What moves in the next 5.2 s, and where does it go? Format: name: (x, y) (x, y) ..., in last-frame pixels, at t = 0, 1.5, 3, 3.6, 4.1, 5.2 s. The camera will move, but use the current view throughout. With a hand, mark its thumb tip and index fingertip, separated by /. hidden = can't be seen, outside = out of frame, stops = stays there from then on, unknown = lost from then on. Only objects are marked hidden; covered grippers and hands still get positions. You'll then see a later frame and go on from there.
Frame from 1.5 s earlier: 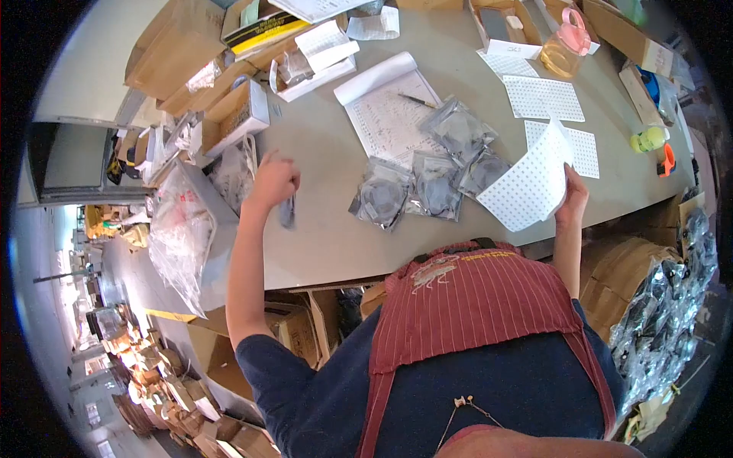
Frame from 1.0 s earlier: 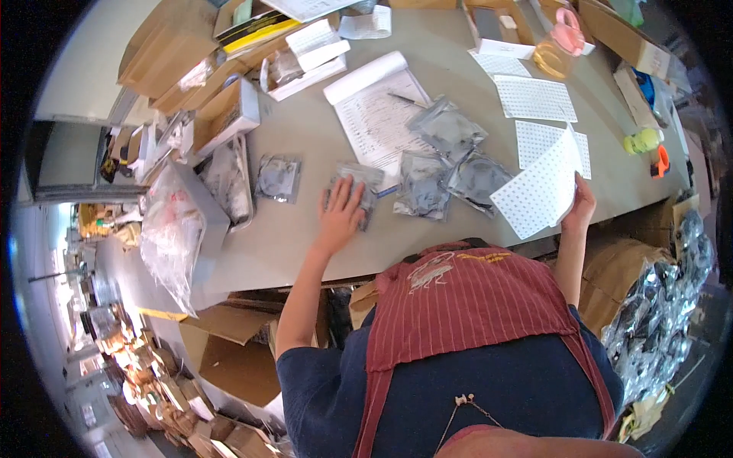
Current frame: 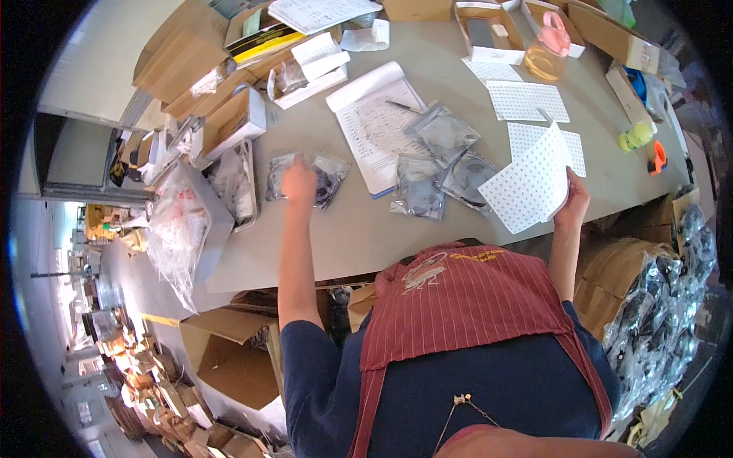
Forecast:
white sticker sheet: (530, 183) (553, 209) (505, 232) (502, 219) (502, 243) (497, 204)
silver anti-static bag: (467, 180) (442, 189) (457, 176) stops
silver anti-static bag: (441, 133) (482, 150) (499, 145) stops
left hand: (309, 165)/(303, 162) (486, 214)/(491, 184) (367, 293)/(382, 298) (350, 299)/(363, 289) (356, 303)/(362, 293) (345, 239)/(324, 223)
right hand: (570, 171)/(561, 162) (590, 196)/(580, 189) (515, 197)/(499, 176) (508, 200)/(500, 183) (506, 216)/(486, 199) (516, 191)/(492, 162)

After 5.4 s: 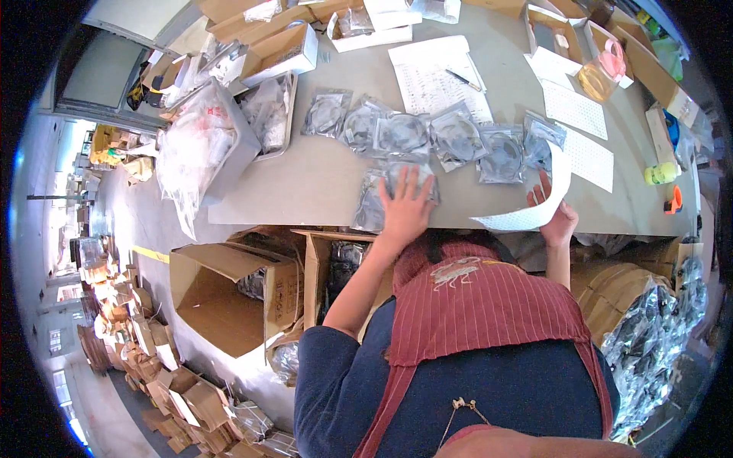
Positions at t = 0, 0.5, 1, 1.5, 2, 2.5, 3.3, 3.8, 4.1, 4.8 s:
white sticker sheet: (547, 204) (548, 202) (536, 186) (569, 207) (512, 192) (530, 195) (542, 210) (516, 208) (497, 200) (509, 173)
silver anti-static bag: (402, 134) (402, 134) (402, 134) (407, 156) (418, 170) stops
silver anti-static bag: (410, 183) (371, 183) stops
silver anti-static bag: (373, 203) (332, 204) (327, 198) stops
silver anti-static bag: hidden hidden hidden hidden hidden hidden hidden (334, 260) (312, 167) (333, 97)
silver anti-static bag: hidden hidden hidden hidden hidden hidden hidden (325, 269) (302, 213) (315, 154)
left hand: (428, 202)/(426, 176) (389, 211)/(394, 187) (415, 174)/(407, 152) (412, 192)/(412, 175) (421, 219)/(426, 214) (370, 290)/(365, 287) (384, 258)/(382, 249) (340, 273)/(327, 266) (273, 202)/(270, 197) (457, 193)/(456, 171)
right hand: (564, 203)/(550, 174) (563, 202)/(550, 181) (557, 185)/(540, 165) (584, 211)/(571, 189) (538, 195)/(527, 181) (541, 196)/(527, 187) (551, 204)/(545, 194) (531, 208)/(524, 196) (519, 201)/(509, 191) (536, 191)/(528, 177)

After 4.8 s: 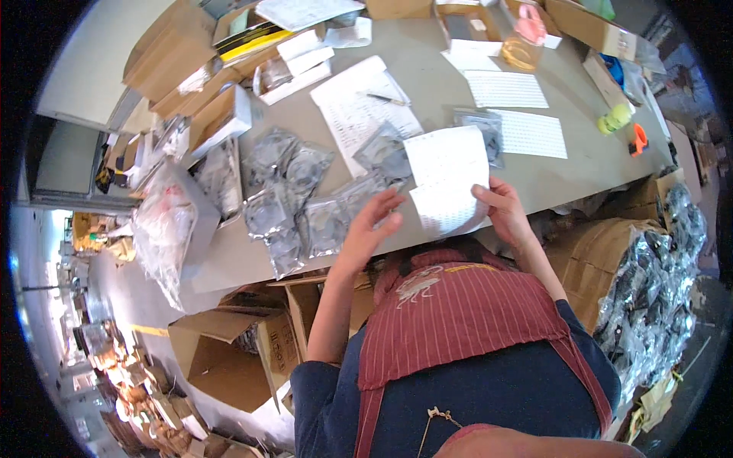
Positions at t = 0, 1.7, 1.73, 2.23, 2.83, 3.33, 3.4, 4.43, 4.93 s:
white sticker sheet: (448, 179) (429, 183) (429, 183) (429, 189) (396, 184) (379, 191) (380, 191) (376, 195) (400, 190)
left hand: (397, 215)/(395, 194) (423, 188)/(425, 170) (424, 189)/(426, 170) (423, 195)/(427, 175) (377, 187)/(373, 170) (357, 196)/(351, 181) (359, 196)/(351, 181) (357, 205)/(346, 195) (383, 205)/(366, 183)
right hand: (479, 188)/(469, 176) (443, 161)/(439, 147) (442, 162)/(439, 148) (440, 168)/(439, 157) (474, 131)/(475, 127) (485, 137)/(485, 138) (484, 136)/(484, 137) (436, 166)/(433, 152) (419, 155)/(407, 138)

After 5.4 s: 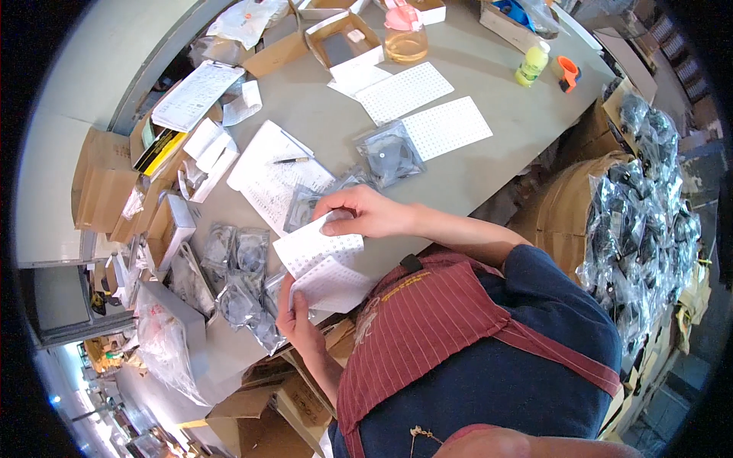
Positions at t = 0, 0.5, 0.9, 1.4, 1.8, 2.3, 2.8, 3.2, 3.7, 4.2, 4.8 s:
white sticker sheet: (323, 261) (338, 271) (346, 277) (345, 292) (343, 302) (341, 305) (335, 309) (291, 352) (299, 369) (304, 368) (298, 372)
left hand: (300, 290)/(295, 276) (310, 301)/(308, 290) (333, 287)/(334, 276) (340, 289)/(342, 279) (342, 297)/(343, 287) (334, 296)/(333, 287) (318, 302)/(317, 291) (273, 353)/(271, 345) (281, 370)/(278, 362) (289, 366)/(287, 357) (279, 365)/(277, 356)
right hand: (329, 236)/(320, 226) (339, 227)/(332, 220) (344, 233)/(334, 224) (342, 254)/(327, 246) (339, 258)/(329, 253) (330, 262)/(322, 257) (327, 265)/(320, 265) (319, 215)/(320, 210) (310, 213)/(306, 205) (311, 259)/(302, 253) (276, 338)/(260, 335)

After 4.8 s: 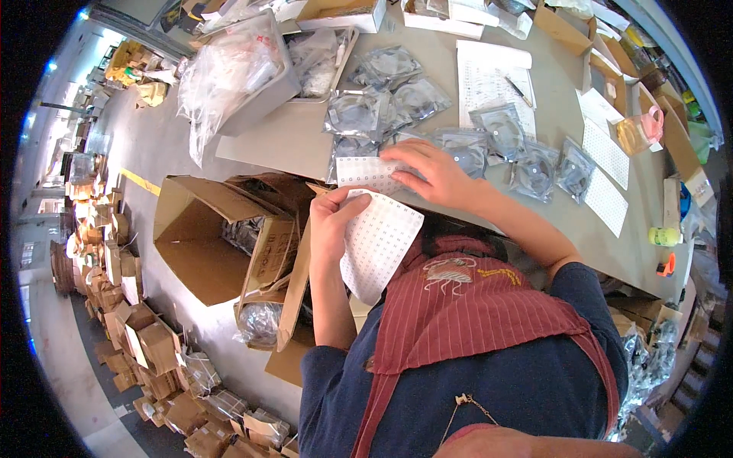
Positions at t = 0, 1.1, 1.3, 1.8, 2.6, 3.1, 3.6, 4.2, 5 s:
white sticker sheet: (378, 227) (364, 226) (349, 230) (336, 228) (344, 217) (367, 216) (371, 188) (382, 181) (449, 200)
white sticker sheet: (605, 200) (605, 200) (605, 200) (605, 200) (605, 200) (605, 200) (605, 200) (617, 221) (616, 220)
left hand: (368, 201)/(372, 191) (347, 204)/(351, 195) (330, 205)/(334, 196) (306, 200)/(321, 197) (320, 213)/(329, 211) (344, 197)/(353, 196) (350, 194)/(358, 190) (357, 184)/(366, 181) (427, 202)/(430, 200)
right hand: (397, 178)/(389, 158) (405, 159)/(406, 155) (420, 149)/(422, 145) (422, 152)/(424, 147) (401, 154)/(404, 139) (380, 192)/(378, 179) (437, 168)/(440, 152) (585, 218)/(599, 212) (478, 206)/(478, 185)

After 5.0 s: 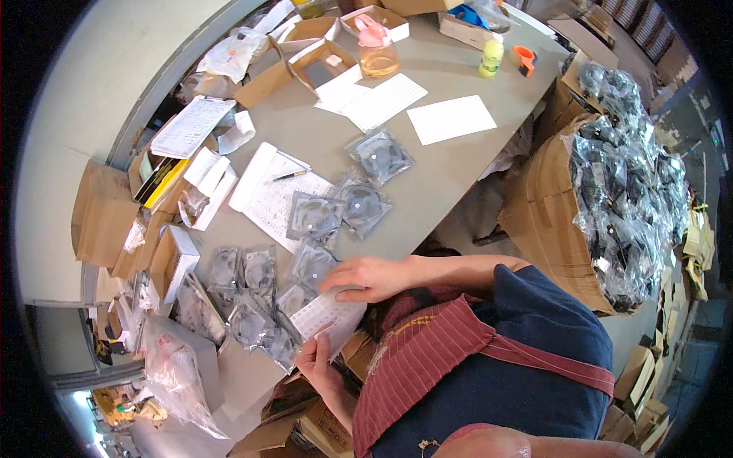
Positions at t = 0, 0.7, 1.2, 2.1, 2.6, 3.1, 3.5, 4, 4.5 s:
white sticker sheet: (329, 319) (334, 327) (330, 325) (328, 330) (333, 334) (319, 375) (338, 397) (340, 397) (334, 389)
left hand: (323, 335)/(325, 328) (321, 340)/(324, 330) (316, 336)/(320, 325) (318, 337)/(322, 326) (321, 342)/(324, 333) (306, 385)/(308, 378) (327, 406)/(333, 401) (330, 404)/(336, 398) (325, 397)/(333, 393)
right hand: (343, 301)/(326, 291) (340, 310)/(325, 303) (340, 309)/(324, 301) (330, 301)/(319, 298) (335, 310)/(333, 307) (329, 279)/(328, 275) (286, 323)/(291, 320) (303, 352)/(304, 349) (288, 340)/(284, 334)

